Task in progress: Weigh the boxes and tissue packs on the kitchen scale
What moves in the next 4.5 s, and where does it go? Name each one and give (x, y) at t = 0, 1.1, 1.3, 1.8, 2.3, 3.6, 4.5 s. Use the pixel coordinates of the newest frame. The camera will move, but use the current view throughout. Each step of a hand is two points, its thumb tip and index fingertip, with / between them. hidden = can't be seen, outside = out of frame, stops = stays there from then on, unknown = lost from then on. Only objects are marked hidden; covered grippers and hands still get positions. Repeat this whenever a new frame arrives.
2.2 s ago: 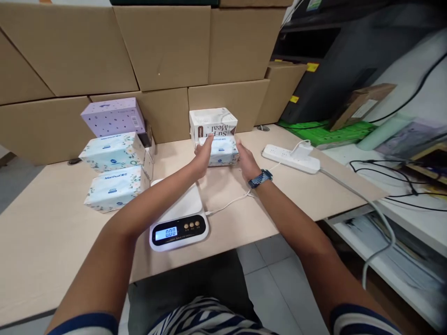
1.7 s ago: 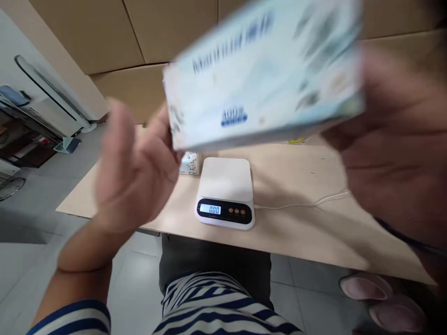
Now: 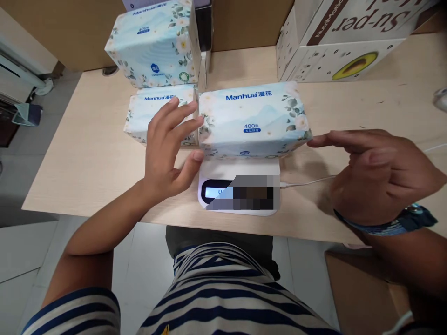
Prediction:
left hand: (202, 156)/(206, 121) (202, 160)/(212, 132) (201, 159)/(207, 128) (199, 165)/(208, 129) (204, 161)/(208, 131) (203, 153)/(210, 126) (207, 158)/(208, 120)
right hand: (376, 148)/(326, 133) (373, 144)/(323, 127) (376, 145)/(322, 128) (368, 146)/(335, 122) (335, 158)/(346, 108) (298, 173)/(319, 115) (300, 175)/(326, 110)

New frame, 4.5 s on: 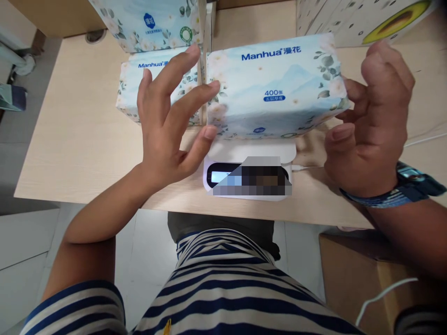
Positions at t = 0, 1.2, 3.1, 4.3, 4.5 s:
light blue floral Manhua tissue pack: (275, 88) hidden (125, 36) stops
white and brown Super Meal box: outside outside hidden (261, 121) (268, 122)
left hand: (214, 135)/(216, 88) (90, 163)/(61, 29) unknown

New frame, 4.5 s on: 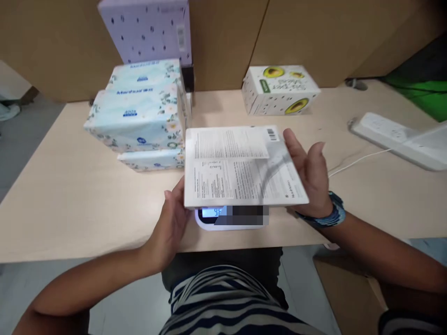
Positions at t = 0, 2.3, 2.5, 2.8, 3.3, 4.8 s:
white and brown Super Meal box: (242, 167) (251, 163) (251, 162) stops
left hand: (169, 186)/(202, 167) (166, 164)/(195, 168) (172, 163)/(196, 172) (164, 163)/(194, 171) (169, 181)/(185, 178) (165, 169)/(187, 170)

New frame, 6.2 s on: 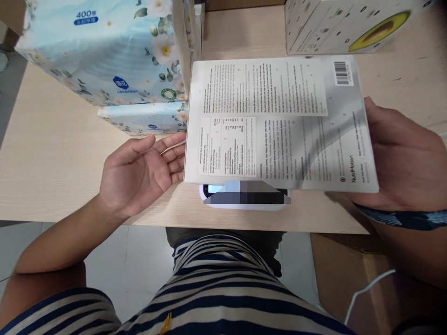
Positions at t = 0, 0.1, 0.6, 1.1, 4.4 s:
white and brown Super Meal box: (277, 122) (277, 122) (277, 122) (277, 127) (112, 226)
white and green avocado Super Meal box: (351, 26) (351, 26) (351, 26) (351, 26) (340, 89)
right hand: (343, 97)/(303, 104) (341, 97)/(304, 106) (343, 98)/(308, 107) (348, 96)/(306, 94) unknown

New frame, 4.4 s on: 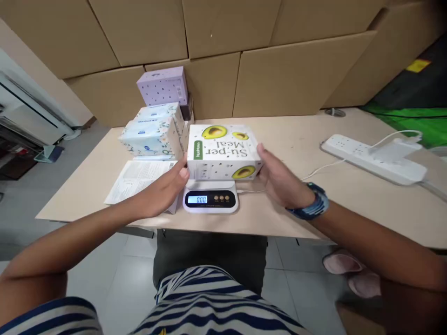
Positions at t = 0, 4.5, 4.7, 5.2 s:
white and green avocado Super Meal box: (222, 152) (124, 181) stops
left hand: (193, 171)/(203, 157) (109, 212)/(112, 210) (77, 172)/(106, 170) (27, 157)/(85, 153)
right hand: (259, 141)/(240, 136) (267, 144)/(250, 128) (190, 164)/(188, 146) (225, 130)/(226, 124)

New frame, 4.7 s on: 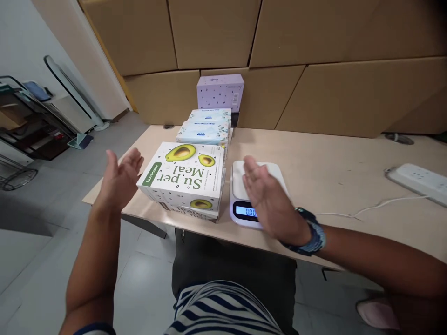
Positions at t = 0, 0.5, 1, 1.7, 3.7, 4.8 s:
white and green avocado Super Meal box: (185, 176) (185, 176) (185, 176) (185, 176) (288, 167) (284, 165)
left hand: (132, 159)/(151, 162) (94, 139)/(135, 143) (154, 116)/(179, 118) (163, 126)/(184, 130) (265, 158)/(250, 140) (268, 178)/(259, 158)
right hand: (264, 170)/(246, 150) (300, 139)/(285, 133) (242, 116)/(225, 115) (227, 132)/(206, 130) (355, 171)/(314, 150) (304, 195)/(320, 154)

